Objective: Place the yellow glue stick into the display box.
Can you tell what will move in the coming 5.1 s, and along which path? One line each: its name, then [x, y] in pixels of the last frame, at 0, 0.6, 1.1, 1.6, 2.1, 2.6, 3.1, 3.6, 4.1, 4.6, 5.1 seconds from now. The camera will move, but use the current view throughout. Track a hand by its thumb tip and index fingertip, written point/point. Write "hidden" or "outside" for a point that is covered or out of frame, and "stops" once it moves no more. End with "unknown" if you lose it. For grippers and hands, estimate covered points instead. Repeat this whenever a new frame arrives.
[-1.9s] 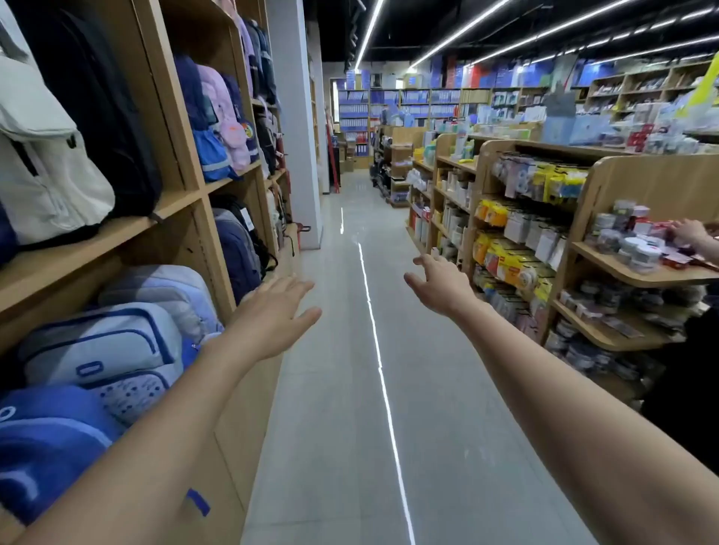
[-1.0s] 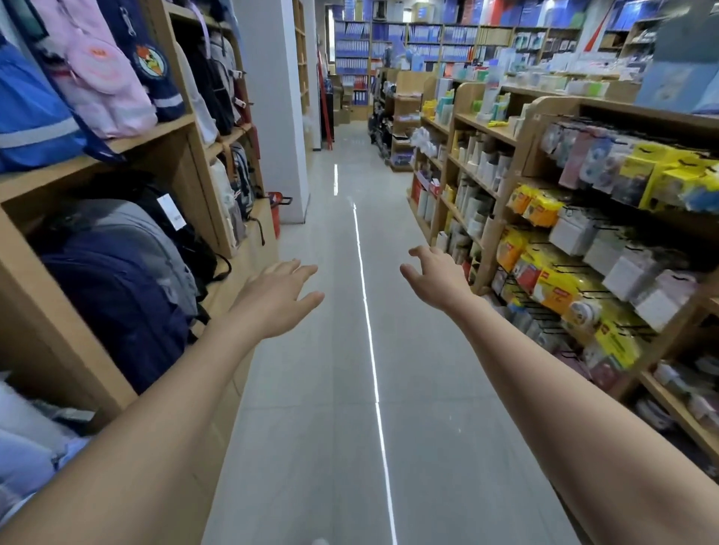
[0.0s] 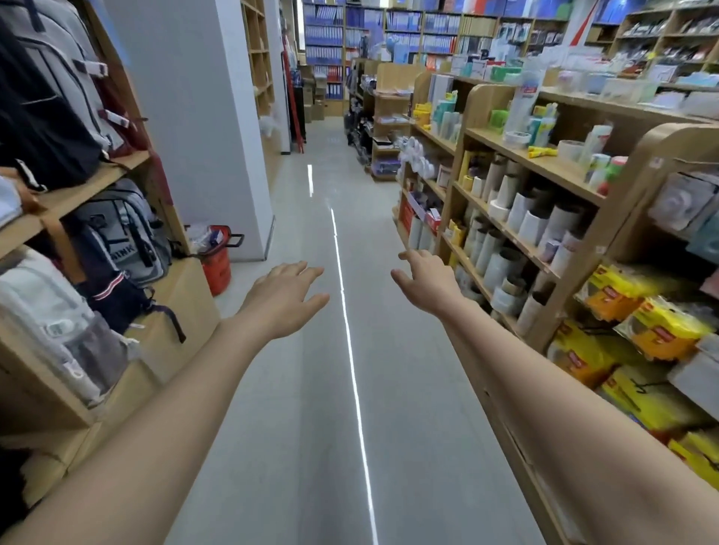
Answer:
yellow glue stick: hidden hidden [463, 144] [463, 144] [463, 144] [463, 144] [463, 144] [460, 149] [434, 129] [424, 126] [428, 129]
left hand: [326, 290]/[322, 262] [337, 179]/[337, 169] [371, 152]/[372, 146] [399, 133]/[402, 128] [414, 129]/[420, 125] [435, 135]/[442, 133] [438, 141]/[447, 141] [439, 144]/[448, 141] [424, 127]/[427, 131] [420, 126]/[426, 124] [425, 126]/[426, 125]
right hand: [391, 268]/[400, 254] [373, 176]/[382, 172] [396, 154]/[402, 152] [418, 137]/[424, 136] [428, 133]/[435, 131] [442, 139]/[448, 139] [452, 139]/[455, 139] [456, 146]/[460, 145] [431, 129]/[434, 125] [423, 124]/[426, 120] [426, 126]/[428, 125]

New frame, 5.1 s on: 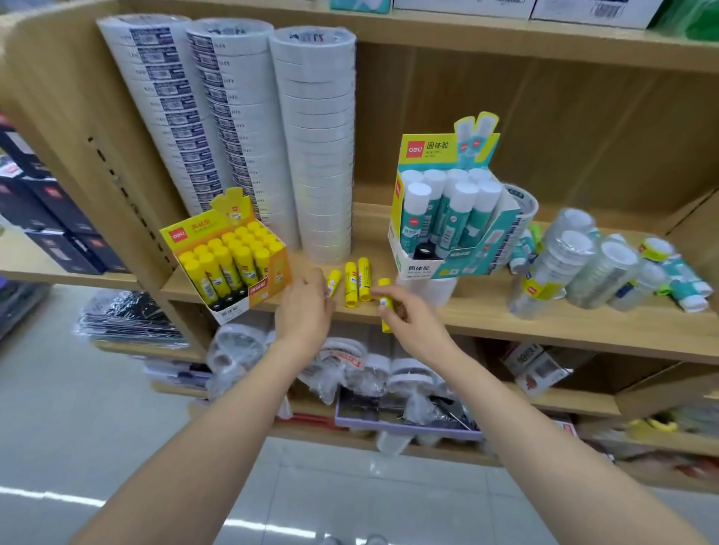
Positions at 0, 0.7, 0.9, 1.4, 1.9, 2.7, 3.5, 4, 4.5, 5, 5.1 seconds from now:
yellow glue stick: [385, 305] [263, 250] [250, 258] [257, 269] [260, 266] [224, 266] [233, 254] [241, 270] hidden hidden hidden
yellow glue stick: [333, 283] [209, 280] [208, 274] [208, 279] [210, 277] [209, 265] [206, 262] [221, 269] hidden hidden hidden
yellow glue stick: [351, 284] [351, 284] [351, 284] [351, 284] [351, 284] [351, 284] [351, 284] [351, 284] [334, 293] [312, 302] [300, 301]
yellow glue stick: [364, 279] [364, 279] [364, 279] [364, 279] [364, 279] [364, 279] [364, 279] [364, 279] [364, 279] [364, 279] [376, 268]
yellow glue stick display box: [230, 262] [230, 262] [230, 262] [230, 262] [230, 262] [216, 253] [227, 253] [234, 253] [227, 247] stops
left hand: [332, 291]/[319, 286] [217, 289]/[207, 285] [209, 286]/[202, 279] [202, 289]/[205, 279] [208, 289]/[205, 281] [205, 276]/[209, 270] [222, 305]/[203, 241] [224, 297]/[209, 239] [258, 305]/[265, 262] [317, 290]/[317, 303] [308, 289]/[308, 298]
right hand: [383, 304]/[372, 290] [253, 259]/[262, 221] [237, 261]/[247, 233] [244, 274]/[254, 260] [248, 272]/[260, 262] [202, 262]/[214, 232] [230, 263]/[233, 253] [258, 255]/[265, 237] [338, 308]/[336, 283] [329, 305]/[335, 292] [359, 295]/[370, 277]

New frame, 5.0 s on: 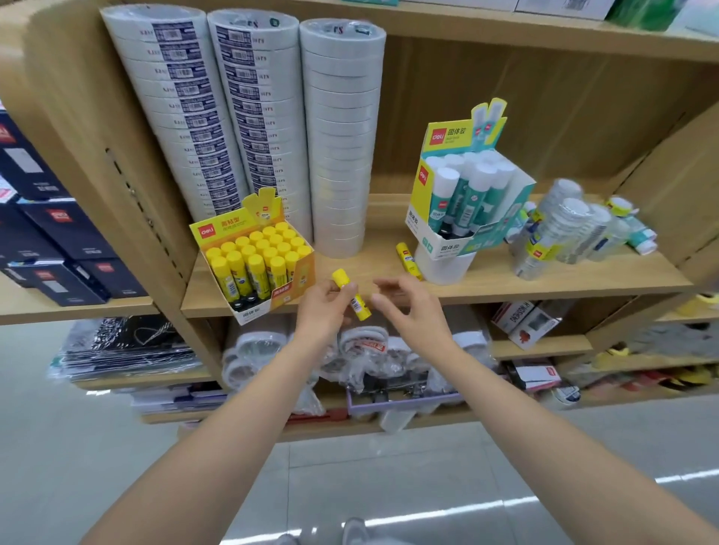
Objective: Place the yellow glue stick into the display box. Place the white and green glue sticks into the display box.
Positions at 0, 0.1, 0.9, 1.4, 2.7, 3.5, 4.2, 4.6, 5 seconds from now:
yellow glue stick: [352, 294] [341, 296] [285, 287] [210, 288] [229, 278] [230, 265] [236, 274] hidden hidden
yellow glue stick: [409, 262] [404, 254] [357, 276] [259, 267] [255, 275] [245, 277] [243, 274] [243, 274] hidden
yellow glue stick display box: [256, 262] [256, 262] [256, 262] [256, 262] [256, 262] [259, 253] [265, 252] [266, 246] [253, 260]
left hand: [354, 282]/[355, 294] [346, 283]/[347, 291] [298, 295]/[291, 283] [226, 295]/[220, 284] [240, 286]/[225, 271] [242, 313]/[228, 255] [223, 300]/[223, 242] [229, 296]/[240, 246] [377, 321]/[388, 280]
right hand: [373, 294]/[374, 281] [393, 281]/[398, 263] [352, 281]/[350, 239] [254, 284]/[252, 246] [235, 279]/[235, 246] [247, 278]/[254, 263] [262, 287]/[258, 242] [258, 285]/[257, 242] [435, 301]/[426, 292]

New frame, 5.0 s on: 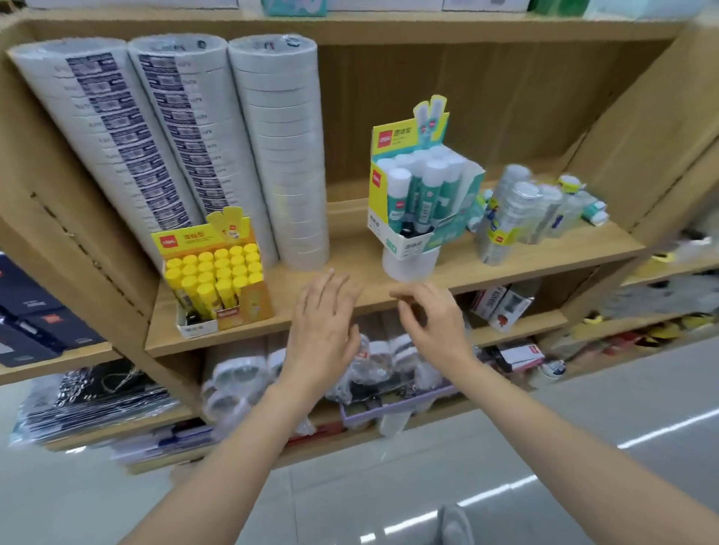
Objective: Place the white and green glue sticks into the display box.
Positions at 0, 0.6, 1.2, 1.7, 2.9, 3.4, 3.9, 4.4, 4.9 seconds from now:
white and green glue stick: hidden [583, 206] [583, 206] [583, 206] [583, 206] [587, 217] [612, 212] [583, 243] [582, 247]
white and green glue stick: hidden [585, 196] [585, 196] [585, 196] [585, 196] [585, 196] [585, 196] [583, 203] [569, 221]
left hand: [348, 330]/[354, 286] [422, 336]/[409, 299] [516, 255]/[470, 227] [505, 243]/[476, 229] [580, 223]/[580, 191] [577, 238]/[585, 200] [634, 210]/[625, 212] [609, 229]/[582, 226] [605, 238]/[583, 225]
right hand: [402, 300]/[392, 293] [480, 307]/[466, 279] [559, 231]/[584, 201] [557, 229]/[569, 199] [589, 226]/[586, 196] [595, 229]/[591, 218] [634, 217]/[632, 201] [614, 210]/[607, 192] [595, 227]/[593, 210]

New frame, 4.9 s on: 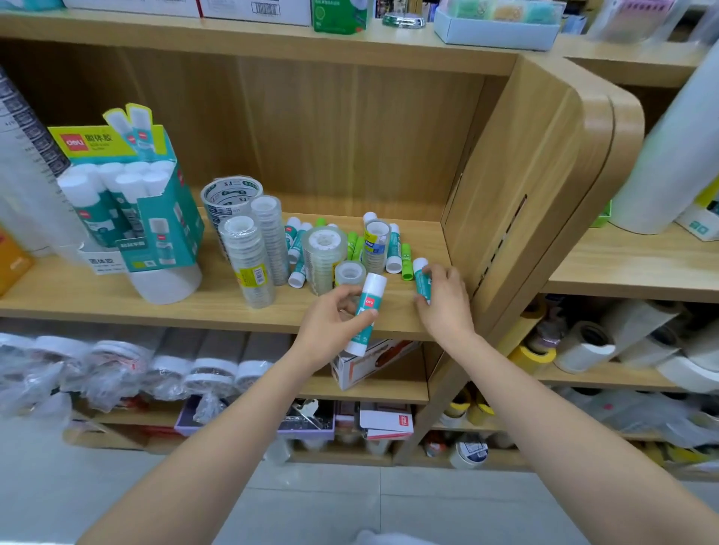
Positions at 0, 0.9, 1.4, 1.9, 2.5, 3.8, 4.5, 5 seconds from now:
white and green glue stick: [366, 314] [234, 335] [116, 317] [56, 216] [79, 201] [63, 202] [92, 207] [88, 207]
white and green glue stick: [424, 281] [296, 345] [197, 298] [134, 169] [166, 217] [79, 181] [121, 208] [108, 206]
left hand: [375, 308]/[368, 287] [229, 338]/[234, 324] [114, 316]/[116, 302] [32, 215]/[59, 201] [69, 212]/[70, 189] [62, 209]/[60, 167] [94, 228]/[79, 178] [93, 228]/[77, 177]
right hand: [417, 294]/[426, 273] [264, 364]/[297, 299] [158, 317]/[189, 254] [78, 192]/[105, 127] [132, 224]/[141, 186] [53, 172]/[64, 138] [104, 200]/[121, 180] [93, 201]/[120, 177]

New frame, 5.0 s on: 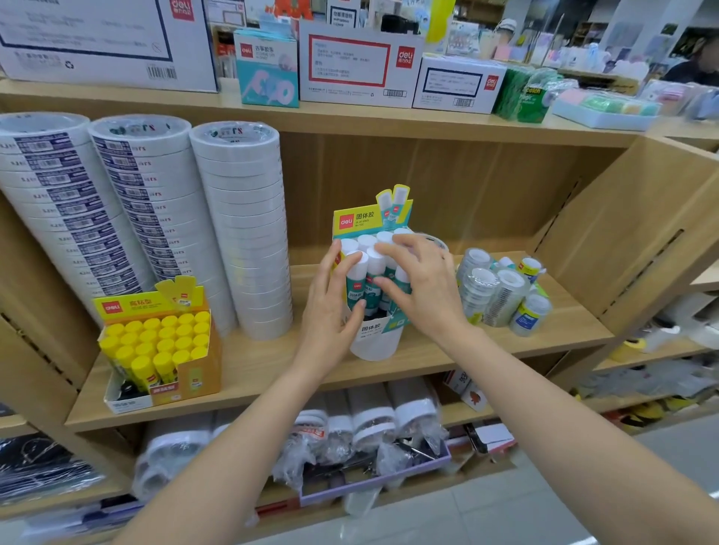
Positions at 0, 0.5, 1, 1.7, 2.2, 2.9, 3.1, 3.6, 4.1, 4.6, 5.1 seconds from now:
teal glue stick display box: [375, 272] [381, 271] [375, 268] [344, 274] [344, 274] [344, 274] [344, 274] hidden hidden hidden hidden
tall clear tape stack with yellow label: [476, 296] [476, 296] [476, 296] [472, 305] [510, 316] [574, 306] [614, 311] outside outside outside outside
short clear tape stack with blue label: [530, 315] [530, 315] [530, 315] [531, 313] [561, 315] [598, 312] [652, 315] outside outside outside outside
left hand: [359, 299]/[358, 254] [386, 329]/[335, 258] [365, 316]/[337, 261] [488, 335]/[445, 302] [524, 338]/[497, 315] [589, 326]/[559, 302] [626, 333]/[611, 311] outside outside outside outside
right hand: [380, 273]/[382, 249] [411, 283]/[437, 242] [409, 300]/[420, 254] [533, 323]/[541, 290] [563, 321]/[572, 308] [606, 318]/[617, 305] [661, 320]/[681, 304] outside outside outside outside

